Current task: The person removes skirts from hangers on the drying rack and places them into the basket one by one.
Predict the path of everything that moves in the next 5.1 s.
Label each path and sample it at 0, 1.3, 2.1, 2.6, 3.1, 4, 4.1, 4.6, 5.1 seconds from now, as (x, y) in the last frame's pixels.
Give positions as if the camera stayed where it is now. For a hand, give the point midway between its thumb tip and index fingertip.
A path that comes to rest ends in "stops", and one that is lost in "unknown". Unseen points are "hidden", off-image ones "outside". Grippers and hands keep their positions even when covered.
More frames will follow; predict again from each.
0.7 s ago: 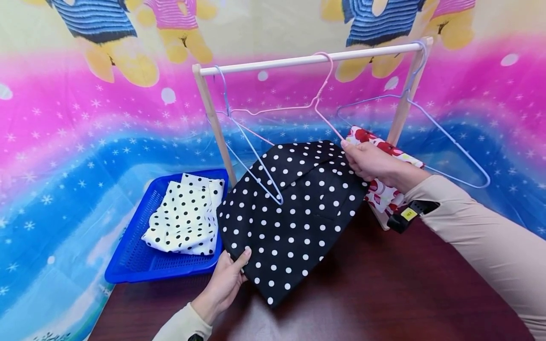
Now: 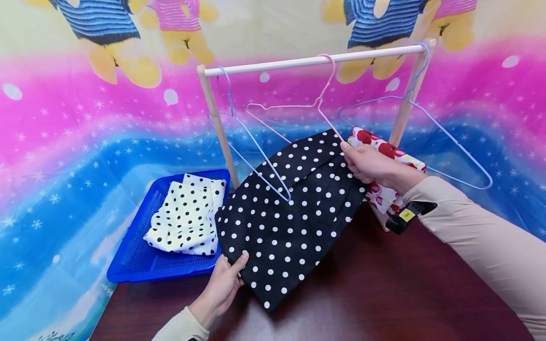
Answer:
black skirt with white polka dots: (288, 215) (284, 219) (274, 218) (267, 218) (246, 254) (235, 248) (233, 246) (219, 240) (206, 232)
pink wire hanger: (311, 121) (315, 121) (315, 122) (316, 122) (316, 123) (309, 125) (308, 124) (304, 125) (300, 126)
left hand: (249, 251) (237, 251) (218, 238) (207, 232) (204, 231) (199, 216) (198, 214) (187, 201) (178, 191)

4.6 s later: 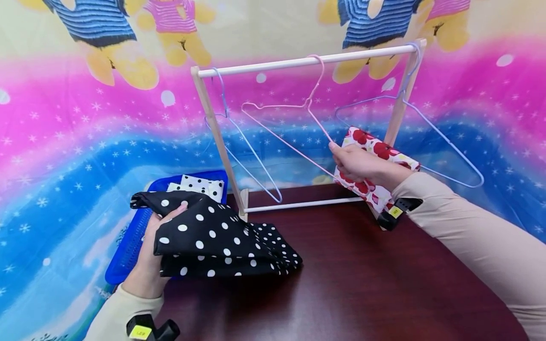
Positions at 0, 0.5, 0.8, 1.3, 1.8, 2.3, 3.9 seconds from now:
black skirt with white polka dots: (215, 240) (201, 232) (194, 226) (178, 214) (168, 202) (160, 195) (132, 169)
pink wire hanger: (299, 125) (295, 126) (294, 126) (290, 127) (287, 127) (281, 128) (269, 132)
left hand: (183, 201) (174, 191) (168, 186) (146, 173) (128, 161) (114, 157) (65, 132)
right hand: (339, 157) (335, 157) (333, 157) (328, 158) (322, 159) (316, 159) (298, 163)

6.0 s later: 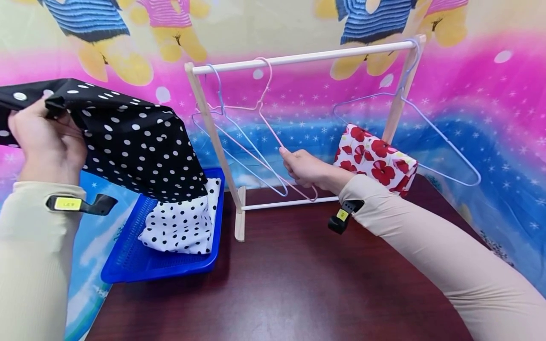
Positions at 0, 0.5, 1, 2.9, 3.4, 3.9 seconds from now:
black skirt with white polka dots: hidden hidden (131, 147) hidden (156, 208) (167, 206)

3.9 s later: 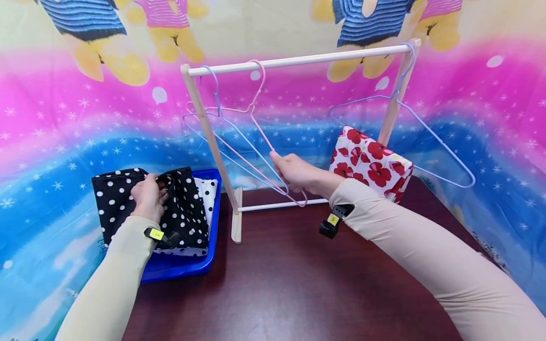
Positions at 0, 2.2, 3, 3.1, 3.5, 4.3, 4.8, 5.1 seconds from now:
black skirt with white polka dots: (162, 207) (165, 221) (164, 219) (164, 219) (154, 235) stops
pink wire hanger: (252, 134) (241, 135) (239, 136) (239, 136) (241, 136) (245, 137) (250, 136) (252, 137)
left hand: (159, 177) (191, 221) (192, 220) (191, 219) (185, 211) (190, 190) (207, 193) (217, 196)
right hand: (279, 165) (264, 167) (259, 168) (258, 168) (254, 171) (259, 170) (265, 170) (268, 172)

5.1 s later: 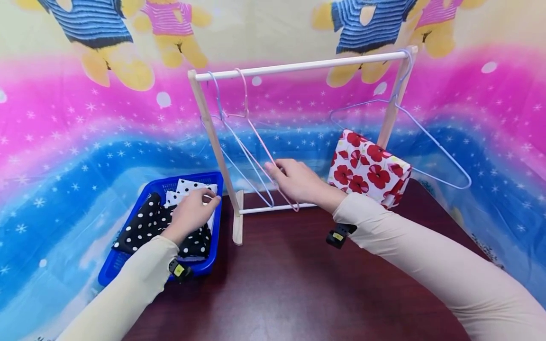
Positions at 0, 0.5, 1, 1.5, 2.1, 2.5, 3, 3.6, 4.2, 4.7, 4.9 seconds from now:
left hand: (220, 198) (232, 200) (239, 202) (247, 208) (259, 216) (269, 218) (291, 225) (309, 229) (320, 233) (332, 232) (337, 231)
right hand: (271, 173) (285, 168) (296, 168) (309, 174) (330, 177) (340, 176) (362, 172) (385, 162) (422, 142) (439, 131) (439, 131)

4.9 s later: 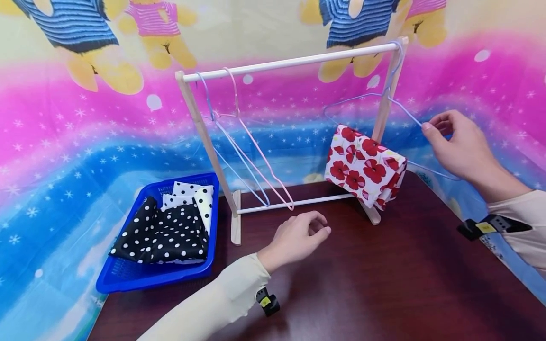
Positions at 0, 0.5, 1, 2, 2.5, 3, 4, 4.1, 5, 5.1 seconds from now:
lavender-blue wire hanger: (387, 124) (386, 125) (383, 126) (370, 126) (366, 126) (359, 126) (347, 126) (345, 127) (337, 129) (335, 129)
white skirt with red flowers: (364, 166) (362, 164) (358, 163) (344, 161) (342, 163) (338, 163) (328, 163) (327, 164) (319, 166) (318, 166)
left hand: (333, 228) (346, 226) (352, 221) (345, 217) (340, 215) (336, 212) (325, 206) (323, 206) (312, 200) (310, 200)
right hand: (432, 124) (422, 135) (425, 141) (403, 147) (398, 148) (392, 149) (380, 149) (378, 149) (370, 151) (369, 152)

